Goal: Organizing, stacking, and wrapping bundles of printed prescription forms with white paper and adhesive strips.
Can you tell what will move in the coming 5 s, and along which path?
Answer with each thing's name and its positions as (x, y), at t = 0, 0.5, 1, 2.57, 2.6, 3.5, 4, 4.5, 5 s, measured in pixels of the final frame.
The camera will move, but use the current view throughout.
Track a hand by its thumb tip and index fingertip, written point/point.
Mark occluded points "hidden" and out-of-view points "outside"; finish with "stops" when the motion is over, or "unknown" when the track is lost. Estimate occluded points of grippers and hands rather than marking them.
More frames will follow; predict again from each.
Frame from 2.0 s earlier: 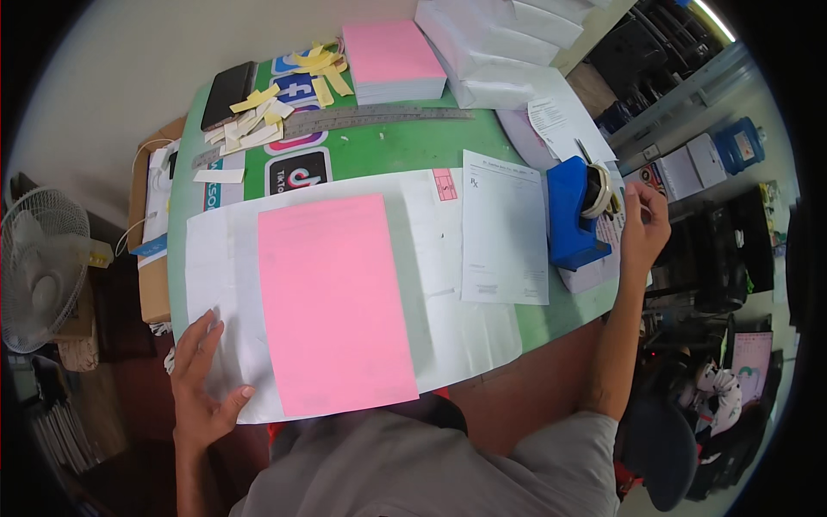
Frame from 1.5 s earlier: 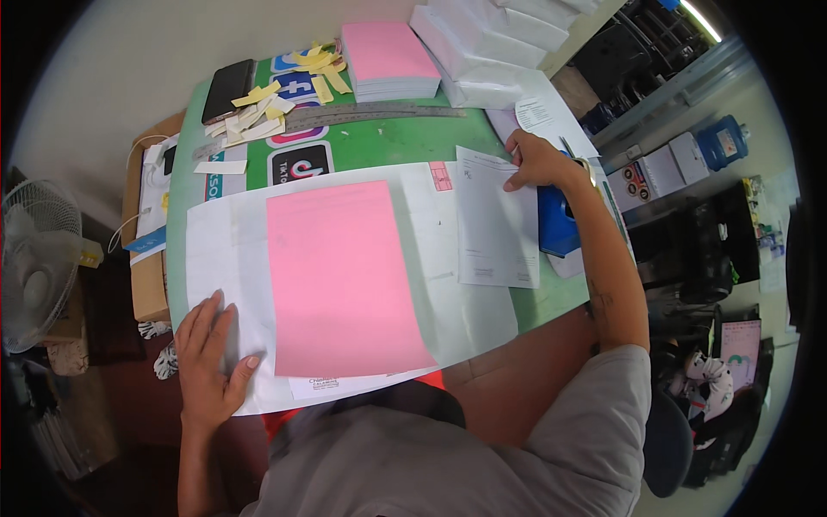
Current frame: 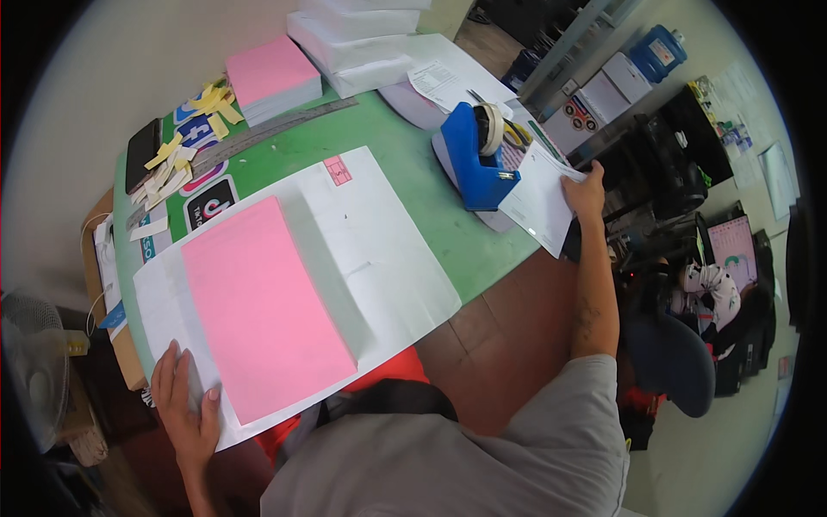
large white wrapping paper: (284, 297) (284, 297) (284, 297) (264, 317) (266, 315) (284, 298) (298, 285) (290, 292) (284, 297)
left hand: (208, 390)/(185, 354) (218, 394)/(185, 361) (188, 412)/(166, 388) (166, 371)/(162, 396) (165, 368)/(163, 394) (146, 365)/(160, 325) (181, 331)/(209, 308) (168, 306)/(195, 261) (153, 332)/(184, 281)
right hand: (574, 176)/(594, 162) (581, 162)/(595, 153) (421, 257)/(445, 213) (328, 259)/(301, 183) (328, 259)/(302, 183) (393, 243)/(364, 210) (377, 259)/(366, 233) (333, 224)/(296, 238) (353, 239)/(316, 231)

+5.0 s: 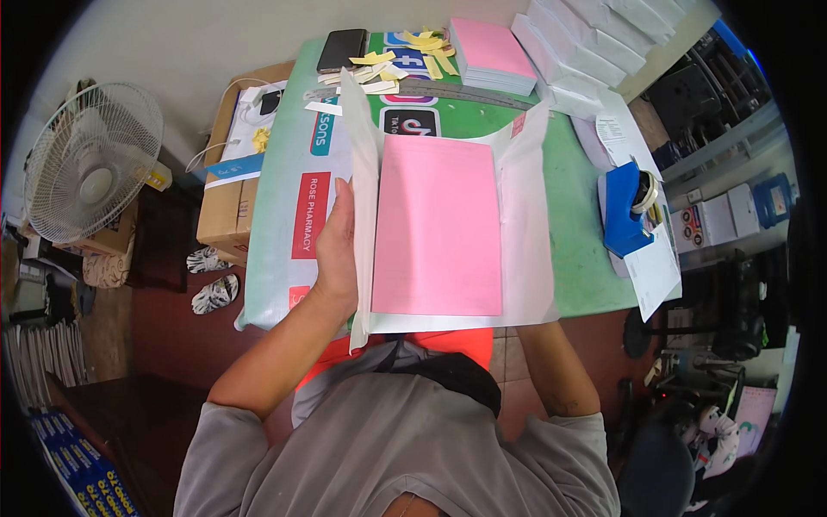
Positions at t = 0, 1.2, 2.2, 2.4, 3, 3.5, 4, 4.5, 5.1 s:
large white wrapping paper: (442, 230) (434, 221) (438, 219) (440, 221) (424, 237) stops
left hand: (331, 181)/(390, 160) (365, 163)/(401, 134) (411, 343)/(400, 257) (378, 321)/(371, 264) (377, 323)/(364, 298) (377, 313)/(372, 293) (364, 322)/(361, 293) (370, 327)/(369, 312) (365, 315)/(369, 309)
right hand: (532, 215)/(495, 195) (444, 223)/(466, 163) (436, 342)/(440, 254) (480, 330)/(472, 271) (485, 321)/(495, 298) (495, 311)/(489, 290) stops

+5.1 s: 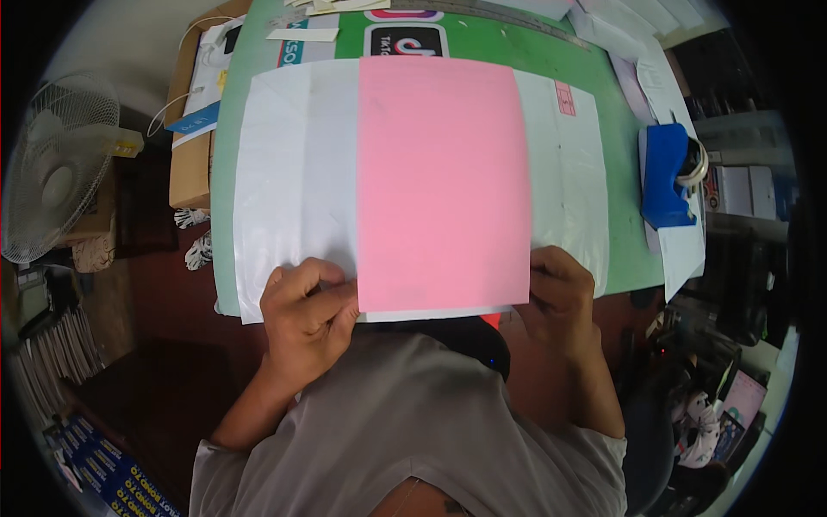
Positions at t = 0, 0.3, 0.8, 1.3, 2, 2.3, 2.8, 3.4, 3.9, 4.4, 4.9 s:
large white wrapping paper: (424, 190) (424, 190) (424, 190) (424, 190) (429, 178) (437, 181) (433, 189) (413, 191) (409, 184) stops
pink-topped stack of forms: (445, 181) (446, 188) (446, 195) (444, 192) (437, 209) stops
left hand: (355, 299)/(358, 292) (362, 296)/(362, 289) (371, 302)/(347, 229) (383, 299)/(358, 284) (459, 270)/(444, 239) (492, 256)/(491, 217) (493, 244)/(525, 195) (489, 253)/(498, 207) (397, 215)/(425, 153) (454, 202)/(468, 141) (450, 239)/(469, 157)
right hand: (513, 288)/(508, 267) (511, 292)/(514, 276) (582, 272)/(610, 233) (504, 286)/(506, 268) (603, 244)/(615, 217) (614, 231)/(609, 188) (598, 236)/(583, 118) (518, 230)/(503, 132) (454, 238)/(456, 130) (459, 245)/(454, 123) (490, 217)/(490, 142)

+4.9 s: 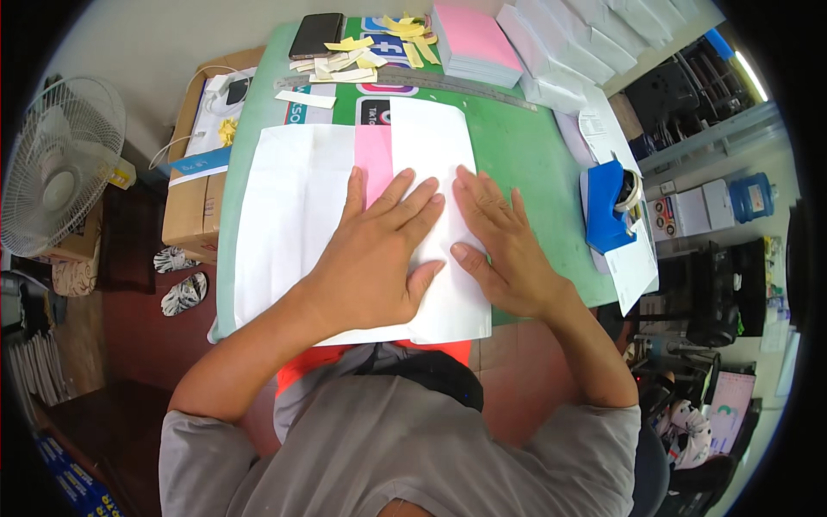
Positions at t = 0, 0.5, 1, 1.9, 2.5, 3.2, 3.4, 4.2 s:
large white wrapping paper: (388, 230) (381, 230) (387, 236) (367, 237) (379, 227) (415, 223) stops
left hand: (426, 266)/(439, 201) (426, 274)/(435, 205) (424, 265)/(438, 201) (251, 230)/(224, 205) (275, 217)/(262, 234) (423, 215)/(407, 227) (423, 223)/(411, 230) (401, 301)/(374, 281)
right hand: (456, 248)/(454, 190) (438, 149)/(452, 105) (463, 318)/(473, 267) (455, 306)/(416, 206) (450, 313)/(414, 204) (442, 310)/(429, 212) (443, 312)/(427, 194) (458, 314)/(435, 199)

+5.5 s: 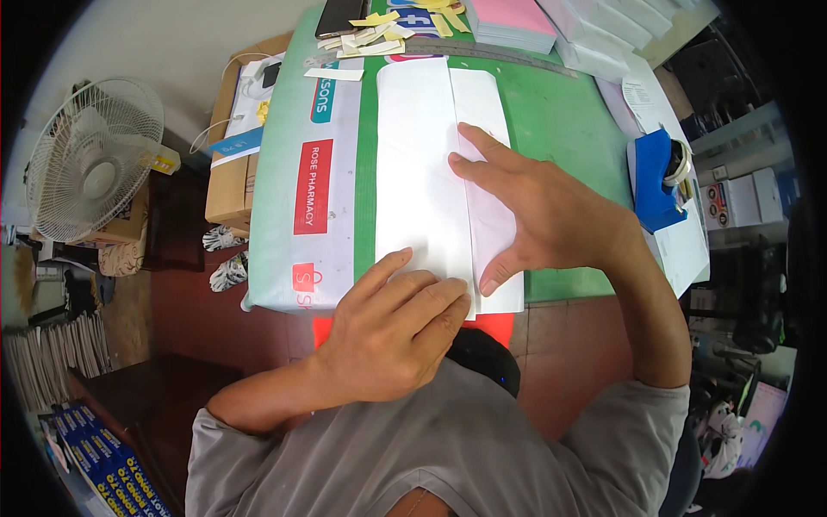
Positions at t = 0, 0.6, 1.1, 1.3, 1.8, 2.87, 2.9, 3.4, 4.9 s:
white adhesive strip: (333, 74) (333, 74) (333, 74) (333, 74) (333, 74) (333, 74) (333, 74) (333, 74) outside
left hand: (443, 315)/(459, 300) (445, 309)/(463, 297) (457, 316)/(459, 301) (447, 301)/(470, 293) (435, 127)/(457, 110) (456, 118)/(477, 99) (448, 116)/(468, 92) (453, 188)/(473, 108) (479, 190)/(491, 148)
right hand: (493, 289)/(464, 160) (492, 294)/(463, 161) (492, 293)/(455, 162) (492, 288)/(456, 166) (490, 296)/(456, 176) (492, 297)/(457, 175) (492, 297)/(457, 175) (496, 286)/(473, 189) (378, 23)/(393, 25)

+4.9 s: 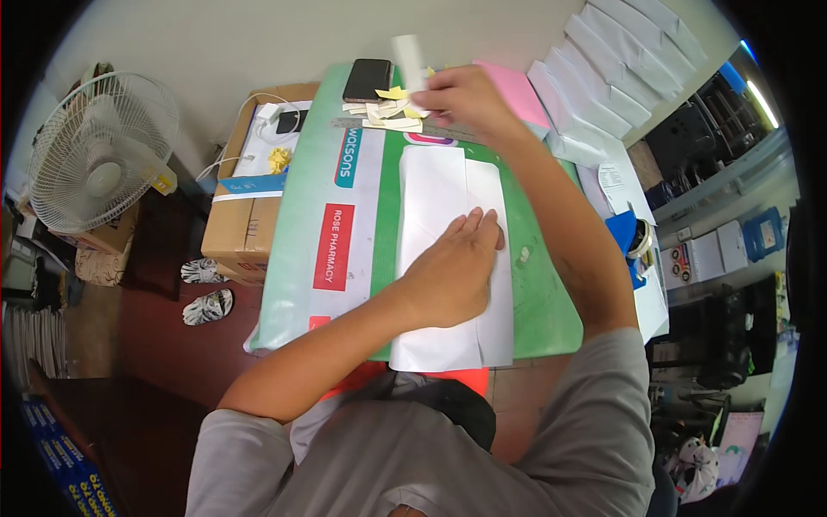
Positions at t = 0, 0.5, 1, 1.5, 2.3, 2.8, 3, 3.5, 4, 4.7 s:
white adhesive strip: (412, 71) (495, 273) (488, 289) (482, 287) (491, 283) (493, 281) (492, 281) (494, 280) (493, 281) (578, 203)
left hand: (478, 265)/(491, 231) (496, 245)/(488, 223) (496, 255)/(487, 245) (496, 260)/(478, 263) (493, 265)/(475, 269) stops
right hand: (412, 106)/(423, 110) (496, 282)/(504, 276) (511, 254)/(504, 257) (503, 264)/(500, 265) (505, 267)/(501, 270) (502, 274)/(497, 275) (503, 274)/(497, 276) (510, 276)/(503, 275) (509, 274)/(502, 276) (583, 229)/(581, 228)

